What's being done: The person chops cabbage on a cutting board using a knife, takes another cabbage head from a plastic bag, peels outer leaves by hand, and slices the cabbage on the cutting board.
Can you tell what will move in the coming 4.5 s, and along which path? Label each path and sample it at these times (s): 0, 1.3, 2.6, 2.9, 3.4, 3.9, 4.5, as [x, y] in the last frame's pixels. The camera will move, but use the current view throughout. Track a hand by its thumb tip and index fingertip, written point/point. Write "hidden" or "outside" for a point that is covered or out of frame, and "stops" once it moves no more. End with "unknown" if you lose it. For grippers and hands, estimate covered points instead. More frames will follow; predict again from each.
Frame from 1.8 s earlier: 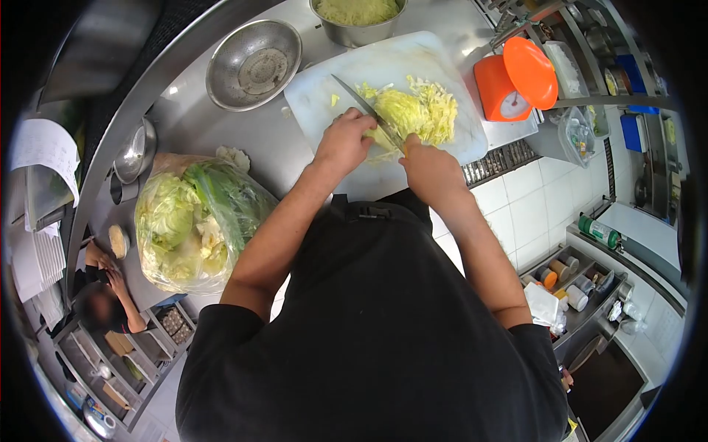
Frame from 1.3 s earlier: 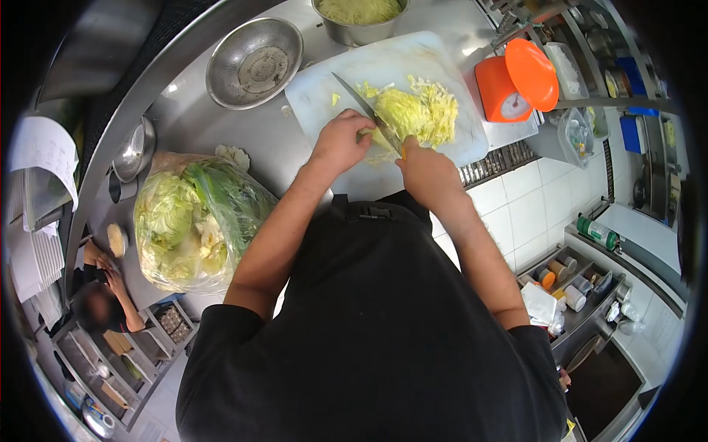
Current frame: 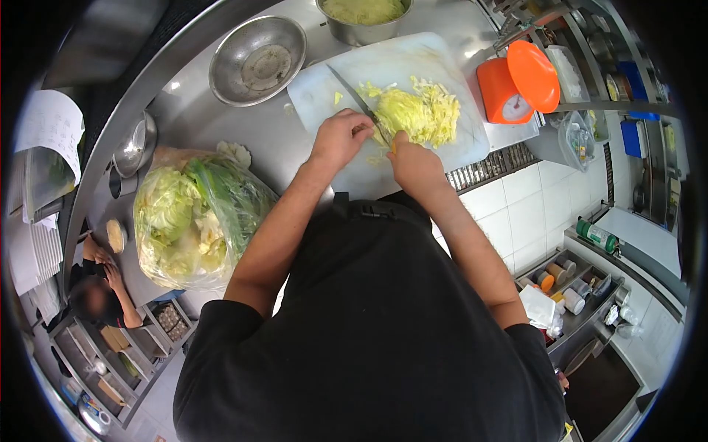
knife with yellow handle: [372, 115] [372, 121] [371, 124] [364, 114] [463, 127] [439, 155] [435, 157]
pile of shredded cabbage: [414, 115] [414, 115] [414, 115] [414, 115] [414, 115] [422, 111] [419, 89]
left hand: [368, 133]/[368, 127] [366, 131]/[368, 126] [364, 131]/[363, 127] [365, 134]/[367, 130] [379, 120]/[351, 88] [435, 124]/[419, 92] [425, 96]/[420, 73]
right hand: [392, 158]/[403, 150] [391, 164]/[403, 158] [391, 169]/[405, 162] [385, 157]/[398, 151] [468, 174]/[481, 172] [436, 192]/[448, 191] [432, 184]/[445, 183]

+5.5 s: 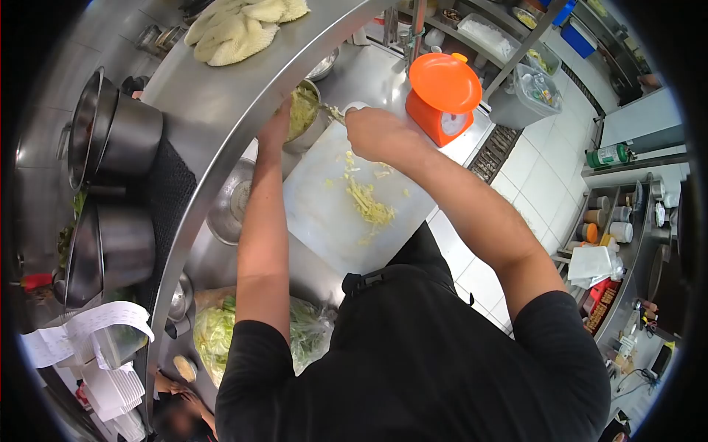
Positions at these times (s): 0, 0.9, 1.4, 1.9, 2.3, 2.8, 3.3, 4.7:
knife with yellow handle: [335, 114] [404, 150] [392, 168] [380, 195] [382, 198] [430, 204] [406, 191] [351, 216]
left hand: [292, 95]/[276, 90] [274, 101]/[269, 84] [290, 119]/[280, 100] [401, 200]/[377, 166] [399, 193]/[373, 158] [342, 176]/[329, 160] [366, 193]/[357, 177] [353, 204]/[347, 189]
right hand: [361, 136]/[359, 130] [428, 187]/[439, 178] [425, 199]/[425, 190] [408, 221]/[415, 204] [413, 227]/[421, 213] [464, 236]/[468, 217] [424, 233]/[429, 217] [385, 246]/[386, 236]

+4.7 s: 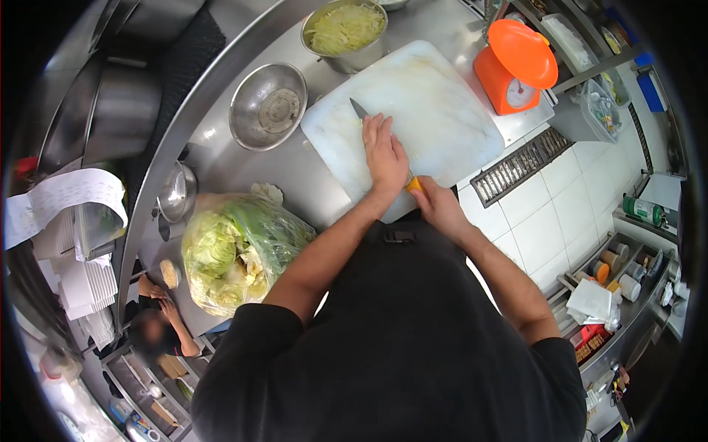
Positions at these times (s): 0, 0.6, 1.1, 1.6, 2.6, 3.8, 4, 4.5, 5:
knife with yellow handle: [387, 149] [379, 55] [412, 77] [391, 45] [460, 108] [439, 105] [439, 104] [434, 103] [432, 104]
left hand: [392, 138]/[390, 120] [368, 12]/[374, 6] [356, 11]/[350, 4] [401, 23]/outside [344, 21]/[338, 22] [330, 33]/[327, 16] [334, 27]/[329, 11] [353, 102]/[343, 83] [228, 260]/[226, 250]
right hand: [414, 192]/[418, 182] [384, 74]/[391, 77] [430, 108]/[428, 117] [401, 64]/[396, 67] [472, 152]/[469, 142] [452, 141]/[452, 136] stops

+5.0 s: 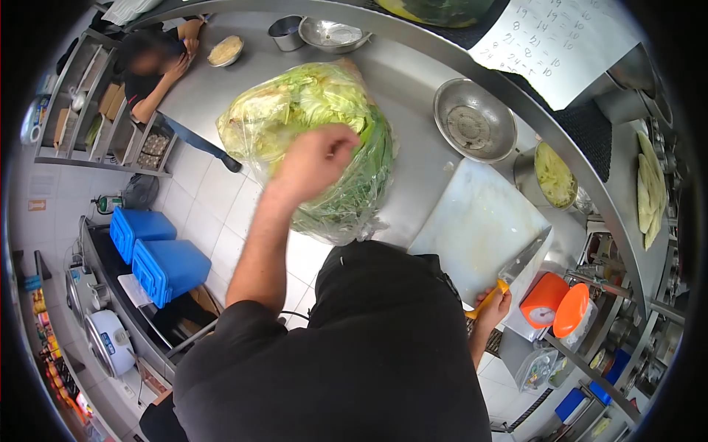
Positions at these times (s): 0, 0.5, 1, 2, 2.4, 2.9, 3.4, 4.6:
loose leafy green cabbage: [330, 105] [330, 105] [330, 105] [330, 105] [329, 97] [326, 94] [334, 127] [317, 136]
left hand: [348, 151]/[355, 143] [307, 199]/[307, 194] [303, 146]/[296, 141] [311, 139]/[307, 104] [326, 116]/[303, 77] [326, 111]/[299, 62] [312, 129]/[297, 114] [312, 186]/[285, 175]

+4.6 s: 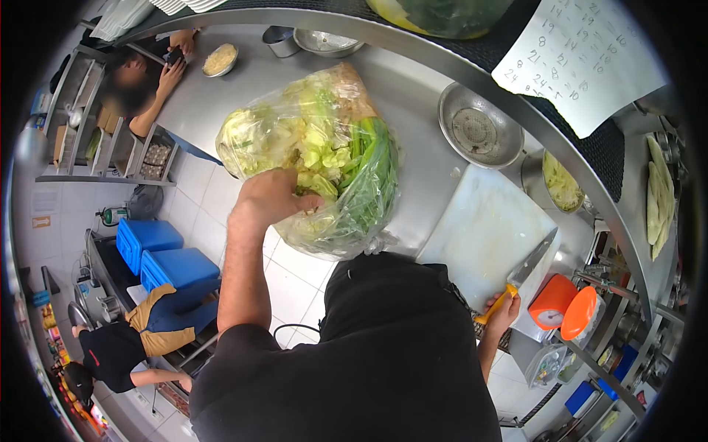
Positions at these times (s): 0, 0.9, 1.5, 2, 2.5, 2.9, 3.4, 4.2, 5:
knife with yellow handle: [523, 271] [523, 276] [523, 277] [524, 276] [525, 275] [527, 273] [526, 271] [523, 272] [504, 251]
pale green cabbage head: hidden hidden [311, 99] [308, 103] [312, 102] [317, 107] [304, 155] [300, 174] [289, 184]
loose leafy green cabbage: [319, 168] [319, 214] [319, 214] [319, 214] [319, 214] [319, 214] [319, 214] hidden hidden
left hand: [317, 206]/[289, 193] [332, 192]/[329, 163] [297, 120]/[296, 116] [319, 117]/[311, 112] [328, 119]/[322, 112] [332, 128]/[321, 115] [312, 158]/[303, 132] [280, 191]/[286, 135] [286, 198]/[285, 152]
right hand: [509, 293]/[507, 289] [508, 293]/[507, 288] [509, 293]/[506, 289] [509, 293]/[507, 289] [509, 293]/[506, 289] [509, 293]/[507, 289] [510, 292]/[507, 289] [509, 295]/[506, 293] [496, 268]/[504, 256]

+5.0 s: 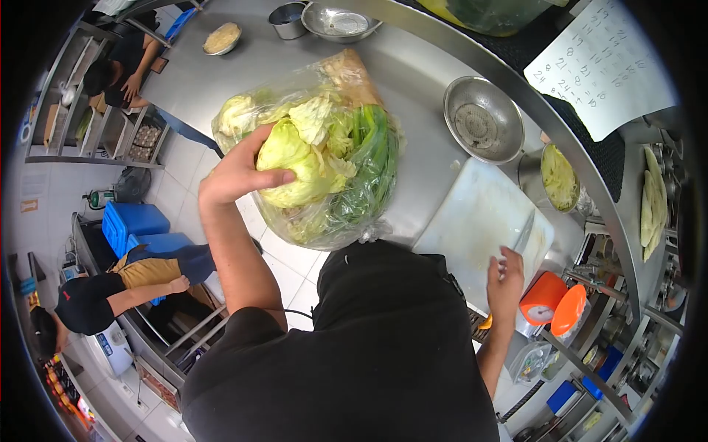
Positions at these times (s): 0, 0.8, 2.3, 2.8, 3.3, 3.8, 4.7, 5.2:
clear plastic bag of vegetables: [315, 151] [315, 151] [315, 151] [315, 151] [315, 151] [312, 155] [295, 164] [306, 158]
pale green cabbage head: [297, 161] [296, 178] [254, 138] [278, 144] [294, 137] [275, 141] [273, 96] [246, 85]
left hand: [293, 176]/[292, 130] [293, 203]/[296, 142] [277, 163]/[221, 122] [286, 173]/[257, 104] [317, 173]/[279, 101] [262, 176]/[265, 120] [274, 112]/[258, 76] [221, 99]/[237, 76]
right hand: [493, 260]/[502, 248] [315, 162]/[319, 144] [350, 146]/[334, 108] [301, 167]/[290, 108] [325, 128]/[332, 121] [348, 115]/[357, 110] [300, 134]/[295, 111] [333, 149]/[324, 142]

